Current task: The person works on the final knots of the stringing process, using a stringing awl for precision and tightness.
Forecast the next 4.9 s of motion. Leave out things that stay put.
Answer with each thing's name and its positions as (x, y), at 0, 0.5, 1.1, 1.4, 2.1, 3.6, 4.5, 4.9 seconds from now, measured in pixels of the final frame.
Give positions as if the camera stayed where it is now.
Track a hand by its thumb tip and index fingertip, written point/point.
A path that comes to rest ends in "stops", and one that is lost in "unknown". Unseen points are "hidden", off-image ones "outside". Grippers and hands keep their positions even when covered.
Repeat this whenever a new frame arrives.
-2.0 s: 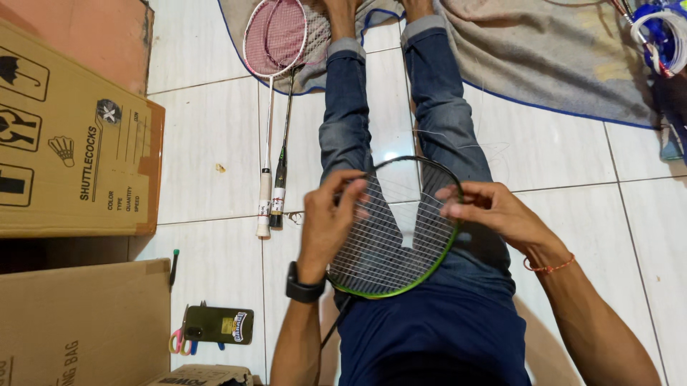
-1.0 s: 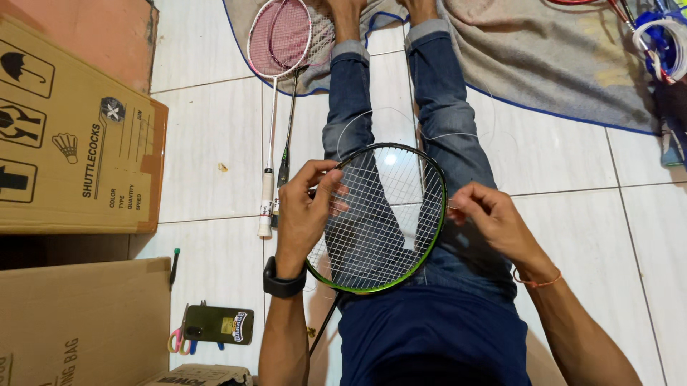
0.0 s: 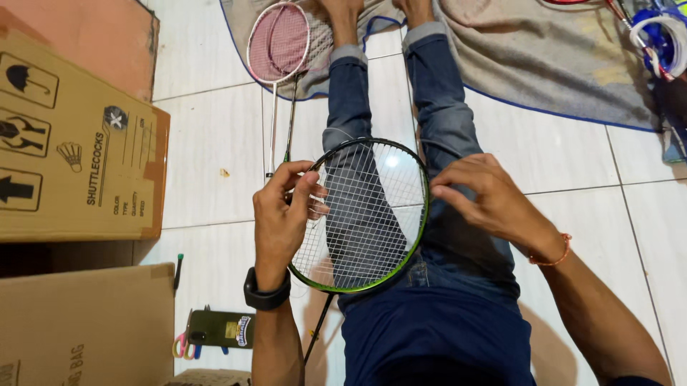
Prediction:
green and black badminton racket: (357, 216) (356, 211) (382, 245) (379, 227) (381, 211) (417, 226) (395, 213) (385, 209)
white racket string: (432, 184) (458, 190) (472, 187) (451, 217) (458, 175) (450, 205) (459, 205) (454, 200)
left hand: (311, 175)/(316, 171) (311, 172)/(317, 170) (338, 170)/(349, 174) (423, 175)/(428, 196) (338, 156)/(341, 165) (385, 191)/(387, 187) (355, 177)/(359, 174) (343, 172)/(349, 170)
right hand: (437, 193)/(433, 190) (471, 166)/(457, 151) (506, 177)/(491, 159) (484, 184)/(470, 155) (461, 205)/(446, 196) (449, 210)/(450, 205) (461, 202)/(459, 203) (461, 198)/(455, 197)

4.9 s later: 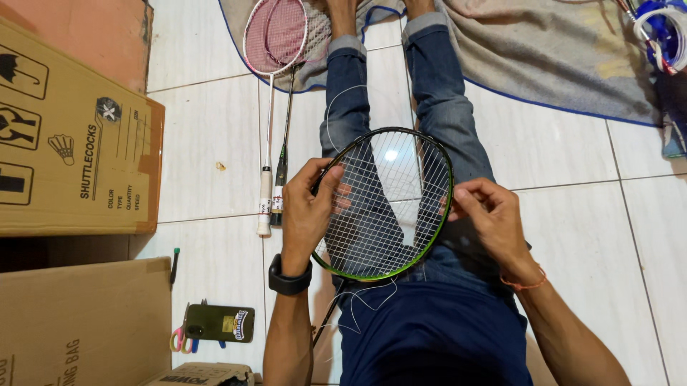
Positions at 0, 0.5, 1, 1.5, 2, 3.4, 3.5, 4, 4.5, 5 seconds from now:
green and black badminton racket: (380, 205) (308, 189) (378, 207) (361, 207) (339, 202) (401, 212) (404, 211) (421, 214) (418, 221) (417, 221)
white racket string: (451, 195) (459, 162) (463, 184) (473, 176) (470, 172) (491, 191) (494, 192) (513, 202) (507, 215) (502, 212)
left hand: (337, 167)/(344, 165) (253, 161)/(259, 158) (332, 176)/(335, 172) (319, 176)/(324, 170) (292, 175)/(298, 173) (359, 173)/(364, 167) (365, 172)/(371, 165) (461, 199)/(432, 141) (471, 227)/(427, 153) (471, 226)/(425, 154)
right hand: (458, 193)/(452, 192) (594, 161)/(587, 158) (481, 177)/(468, 170) (538, 170)/(535, 179) (568, 179)/(564, 179) (479, 198)/(469, 190) (471, 207)/(467, 202) (486, 219)/(479, 223) (488, 225)/(483, 233) (482, 227)/(471, 211)

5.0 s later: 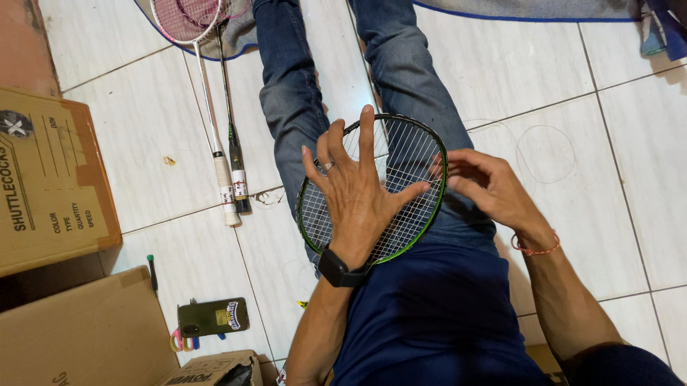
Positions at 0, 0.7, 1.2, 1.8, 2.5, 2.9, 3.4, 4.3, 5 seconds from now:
green and black badminton racket: (372, 191) (372, 192) (368, 198) (362, 198) (362, 200) (361, 201) (360, 204) (360, 204) (355, 209)
white racket string: (467, 159) (439, 178) (431, 170) (417, 156) (413, 152) (405, 150) (393, 150) (376, 153) (357, 162)
left hand: (434, 184)/(366, 111) (414, 170)/(365, 113) (383, 148)/(364, 120) (376, 149)/(359, 123) (374, 153)/(359, 123) (374, 154)/(359, 126) (364, 156)/(357, 127) (368, 153)/(368, 146) (349, 164)/(349, 157)
right hand: (448, 180)/(434, 163) (439, 180)/(437, 153) (433, 167)/(437, 139) (417, 152)/(424, 122) (415, 151)/(427, 120) (408, 149)/(428, 121) (393, 143)/(414, 117) (379, 156)/(372, 108) (362, 160)/(338, 115)

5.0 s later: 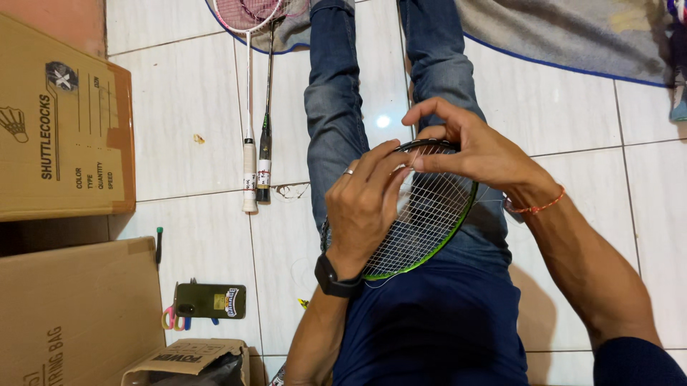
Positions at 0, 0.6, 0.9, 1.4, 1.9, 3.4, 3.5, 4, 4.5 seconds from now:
green and black badminton racket: (400, 210) (404, 210) (391, 208) (382, 208) (380, 208) (287, 210) (284, 206) (274, 256) (317, 227)
white racket string: (410, 166) (392, 169) (380, 172) (381, 173) (381, 172) (419, 101) (432, 97) (445, 114) (445, 164)
left hand: (405, 166)/(405, 160) (384, 170)/(390, 162) (361, 163)/(366, 164) (363, 165)/(352, 138) (360, 166)/(345, 133) (317, 140)/(334, 89) (345, 128)/(357, 82) (345, 161)/(357, 94) (376, 157)/(388, 104)
right hand: (414, 166)/(399, 120) (400, 167)/(376, 126) (386, 164)/(382, 154) (385, 177)/(397, 180) (388, 178)/(395, 180) (518, 98)/(523, 116) (546, 94)/(548, 101) (509, 85)/(509, 87) (474, 93)/(479, 89)

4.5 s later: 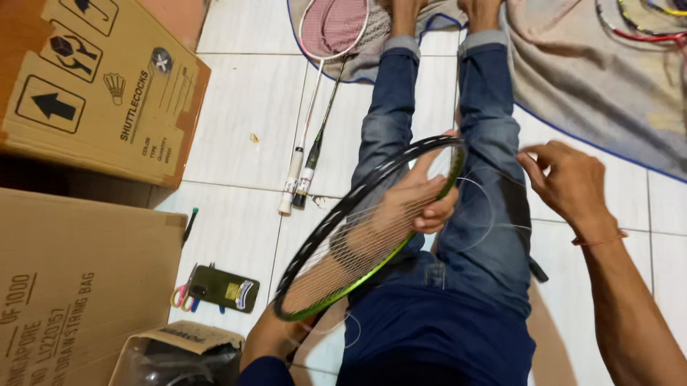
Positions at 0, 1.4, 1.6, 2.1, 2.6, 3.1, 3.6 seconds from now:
green and black badminton racket: (370, 227) (405, 209) stops
white racket string: (483, 204) (528, 214) (535, 211) (532, 208) (532, 206) (532, 207) (529, 196)
left hand: (440, 177)/(455, 138) (509, 208)/(538, 227) (510, 208)/(546, 224) (510, 207)/(540, 224) (510, 207)/(530, 228) (509, 207)/(535, 226) (513, 205)/(523, 228)
right hand: (522, 147)/(526, 145) (542, 207)/(541, 203) (549, 198)/(543, 201) (543, 199)/(539, 203) (543, 199)/(539, 205) (543, 199)/(539, 207) (533, 204)/(538, 189)

